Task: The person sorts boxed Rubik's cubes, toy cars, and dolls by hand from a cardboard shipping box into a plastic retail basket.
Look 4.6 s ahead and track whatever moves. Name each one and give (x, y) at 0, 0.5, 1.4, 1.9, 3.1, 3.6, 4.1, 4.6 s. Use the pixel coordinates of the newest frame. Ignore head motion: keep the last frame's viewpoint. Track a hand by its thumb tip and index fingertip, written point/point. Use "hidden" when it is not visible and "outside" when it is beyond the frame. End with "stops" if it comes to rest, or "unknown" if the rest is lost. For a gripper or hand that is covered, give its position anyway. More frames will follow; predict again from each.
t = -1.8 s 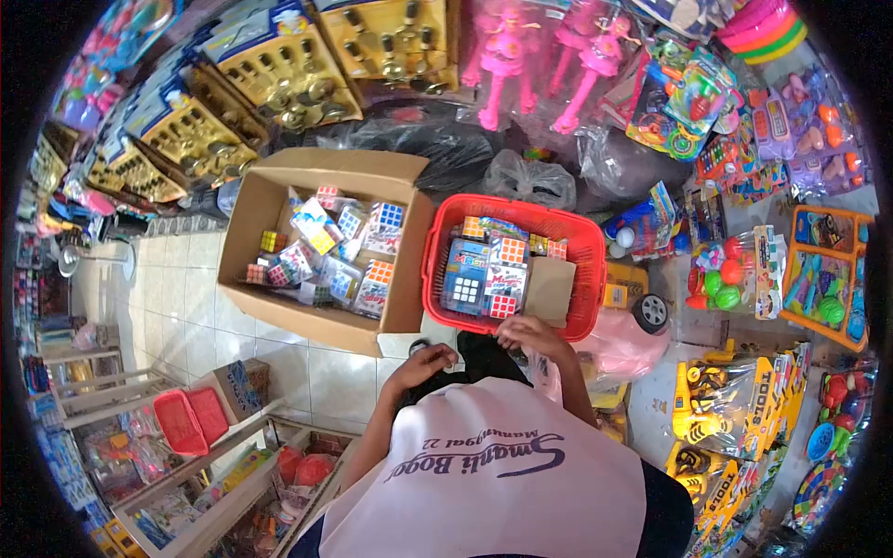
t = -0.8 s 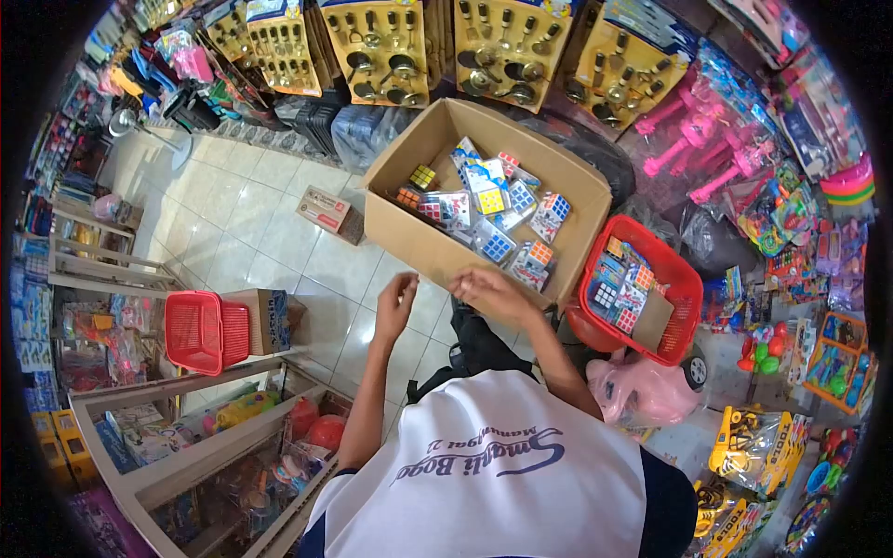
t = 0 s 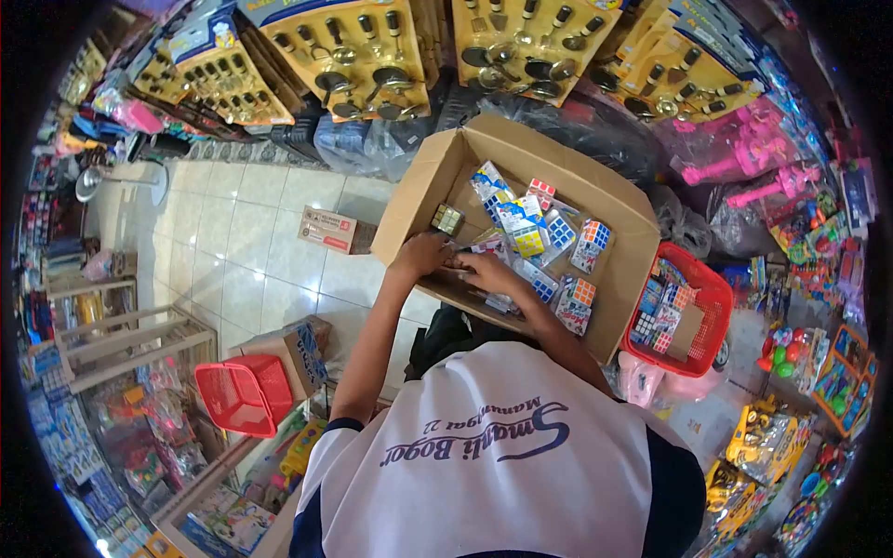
brown cardboard sheet: hidden (499, 245) (626, 333) (671, 333) (649, 314) stops
left hand: (447, 248)/(443, 243) (461, 227)/(466, 212) (622, 331)/(630, 287) (670, 336)/(676, 296) (641, 336)/(660, 304) (646, 386)/(643, 374) (519, 363)/(520, 358) (475, 370)/(472, 362)
right hand: (464, 278)/(459, 265) (521, 256)/(525, 249) (641, 346)/(644, 337) (681, 337)/(689, 327) (650, 333)/(669, 311) (658, 376)/(654, 372) (576, 383)/(575, 380) (493, 370)/(491, 362)

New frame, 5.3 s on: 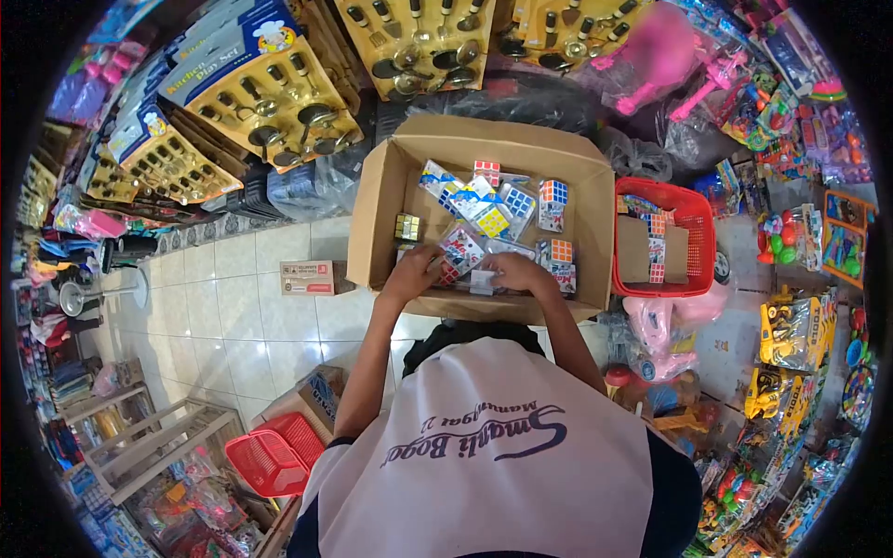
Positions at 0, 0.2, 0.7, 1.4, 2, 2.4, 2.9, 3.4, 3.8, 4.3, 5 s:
unpackaged black-edged puzzle cube: (407, 227) (407, 227) (407, 227) hidden hidden (437, 208) (427, 186) (432, 188) (446, 198) (517, 213) (636, 295)
yellow-faced cube in blue-white pack: (483, 211) (483, 211) (483, 211) (483, 211) (486, 209) (485, 206) (465, 202) (479, 229) (514, 223) (574, 210) (645, 269)
left hand: (442, 266)/(441, 250) (438, 260)/(439, 242) (436, 249)/(438, 236) (427, 234)/(426, 225) (428, 239)/(431, 224) (439, 219)/(439, 204) (427, 189)/(431, 172) (431, 188)/(434, 175) (443, 194)/(447, 185) (520, 214)/(523, 196) (642, 297)/(640, 272)
right hand: (489, 280)/(487, 269) (484, 278)/(485, 263) (465, 253)/(474, 228) (474, 255)/(475, 244) (478, 250)/(486, 241) (499, 227)/(513, 213) (479, 222)/(486, 193) (490, 237)/(496, 220) (523, 224)/(525, 221) (595, 225)/(587, 220) (661, 285)/(657, 282)

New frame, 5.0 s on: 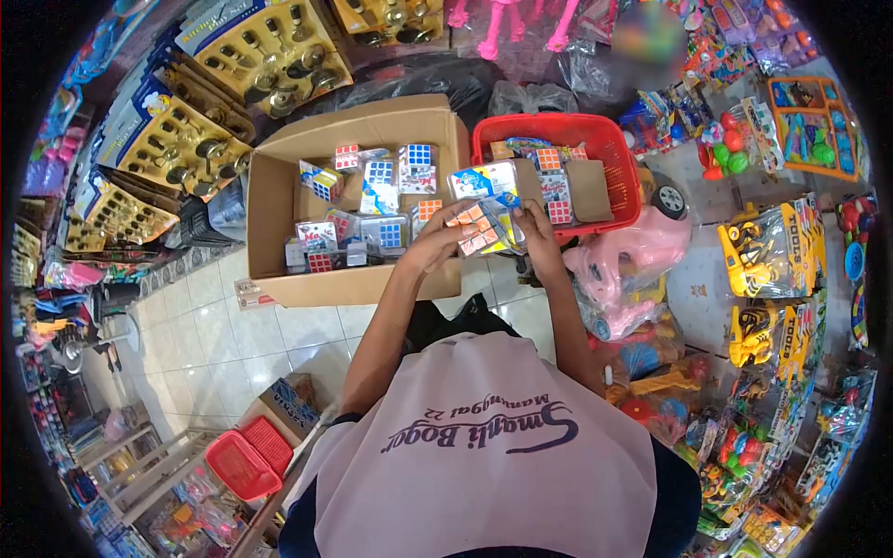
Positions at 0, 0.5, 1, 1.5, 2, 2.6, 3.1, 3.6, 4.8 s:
unpackaged black-edged puzzle cube: (473, 229) (525, 191) (568, 151) (572, 143) (557, 148) (544, 150) (551, 142) stops
yellow-faced cube in blue-white pack: (490, 199) (509, 163) (487, 125) (511, 128) (513, 132) (510, 132) (523, 123) (557, 135) (551, 158)
left hand: (472, 227)/(480, 203) (524, 190)/(517, 174) (475, 119)/(484, 116) (503, 122)/(509, 122) (506, 125)/(510, 128) (504, 126)/(509, 126) (522, 120)/(522, 117) (553, 130)/(553, 121) (536, 171)/(542, 146)
right hand: (514, 213)/(512, 211) (537, 219)/(554, 180) (562, 166)/(578, 140) (583, 153)/(578, 129) (558, 154)/(564, 139) (548, 153)/(550, 147) (573, 134)/(566, 123) (581, 160)/(573, 122) (570, 183)/(567, 150)

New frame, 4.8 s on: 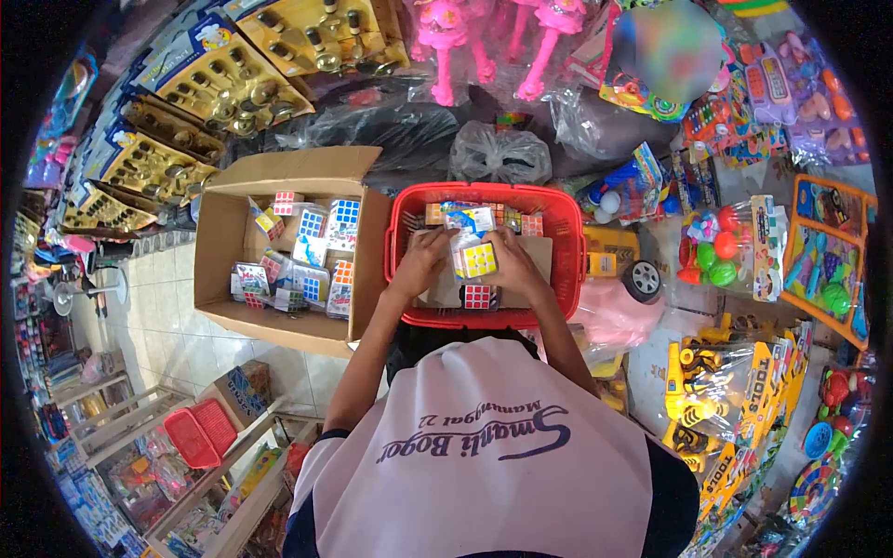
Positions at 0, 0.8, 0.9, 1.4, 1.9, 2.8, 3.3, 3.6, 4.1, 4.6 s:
packaged cube with red and orange faces: (289, 299) (289, 299) (289, 299) (289, 299) (289, 299) (289, 299) (283, 297) (257, 280) (203, 261) (209, 268)
left hand: (443, 261)/(455, 234) (455, 272)/(462, 248) (455, 276)/(461, 251) (438, 368)/(442, 372) (386, 395)/(385, 386) (236, 328)/(239, 318) (250, 296)/(254, 290) (221, 277)/(228, 267) (179, 261)/(191, 256) (184, 259)/(199, 262)
right hand: (482, 278)/(487, 240) (486, 280)/(494, 247) (490, 278)/(500, 248) (511, 344)/(506, 347) (413, 381)/(418, 373) (270, 321)/(271, 315) (282, 296)/(285, 287) (245, 261)/(259, 268) (267, 270)/(272, 258) (253, 282)/(259, 275)

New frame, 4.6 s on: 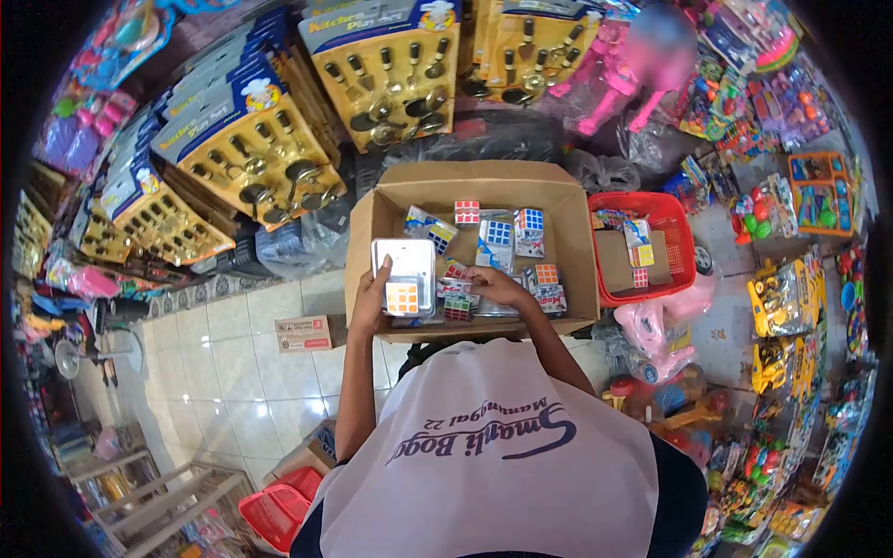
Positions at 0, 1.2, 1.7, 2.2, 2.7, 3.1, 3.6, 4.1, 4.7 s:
packaged cube with red and orange faces: (403, 278) (601, 240) (590, 212) (578, 222) (576, 221) (573, 224) (576, 224) (576, 223) (608, 227)
packaged cube with red and orange faces: (458, 296) (634, 224) (646, 203) (618, 223) (611, 223) (609, 223) (612, 225) (618, 224) (662, 221)
left hand: (387, 260)/(401, 266) (605, 219)/(606, 222) (593, 201)/(591, 199) (578, 209)/(578, 206) (576, 208)/(577, 207) (573, 211)/(573, 209) (575, 213)/(575, 210) (576, 212)/(576, 210) (611, 208)/(610, 211)
right hand: (465, 290)/(466, 283) (651, 243)/(644, 229) (662, 206)/(658, 198) (619, 213)/(612, 199) (615, 230)/(615, 205) (610, 225)/(615, 205) (613, 226)/(618, 217) (618, 224)/(625, 215) (669, 224)/(658, 216)

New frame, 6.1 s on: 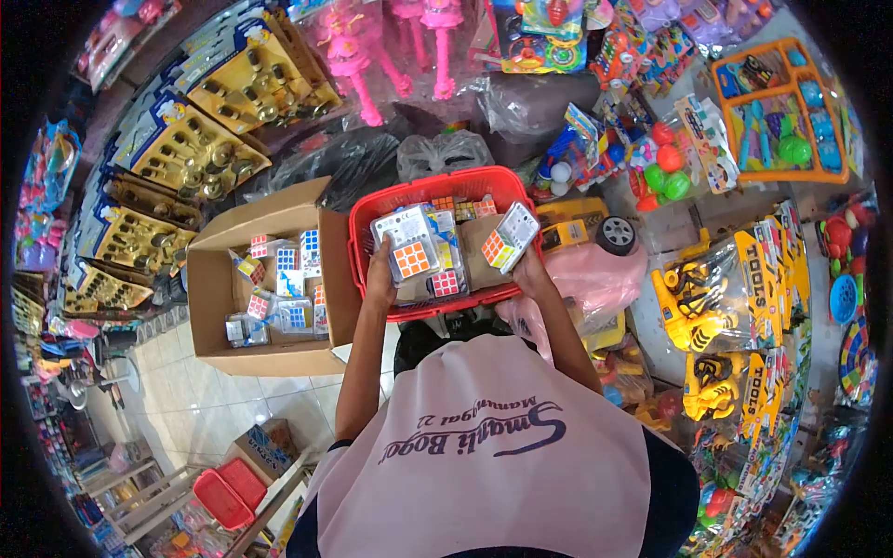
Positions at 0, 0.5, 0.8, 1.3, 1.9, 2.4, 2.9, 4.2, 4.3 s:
packaged cube with red and orange faces: (406, 244) (419, 242) (418, 248) (434, 235) (482, 224) (485, 192) (480, 215) (481, 223) (481, 223)
packaged cube with red and orange faces: (509, 237) (496, 247) (484, 256) (486, 262) stops
left hand: (386, 237)/(401, 234) (396, 235)/(412, 234) (395, 238)/(411, 238) (413, 230)/(425, 225) (463, 240)/(456, 211) (480, 268)/(480, 248) (483, 284)/(487, 263) (445, 318)/(451, 319) (436, 342)/(444, 345)
right hand: (524, 234)/(504, 231) (502, 258)/(506, 248) (481, 272)/(498, 246) (481, 246)/(491, 233) (498, 226)/(490, 205) (497, 203)/(497, 170) (491, 225)/(479, 197) (503, 302)/(502, 301) (497, 327)/(498, 331)

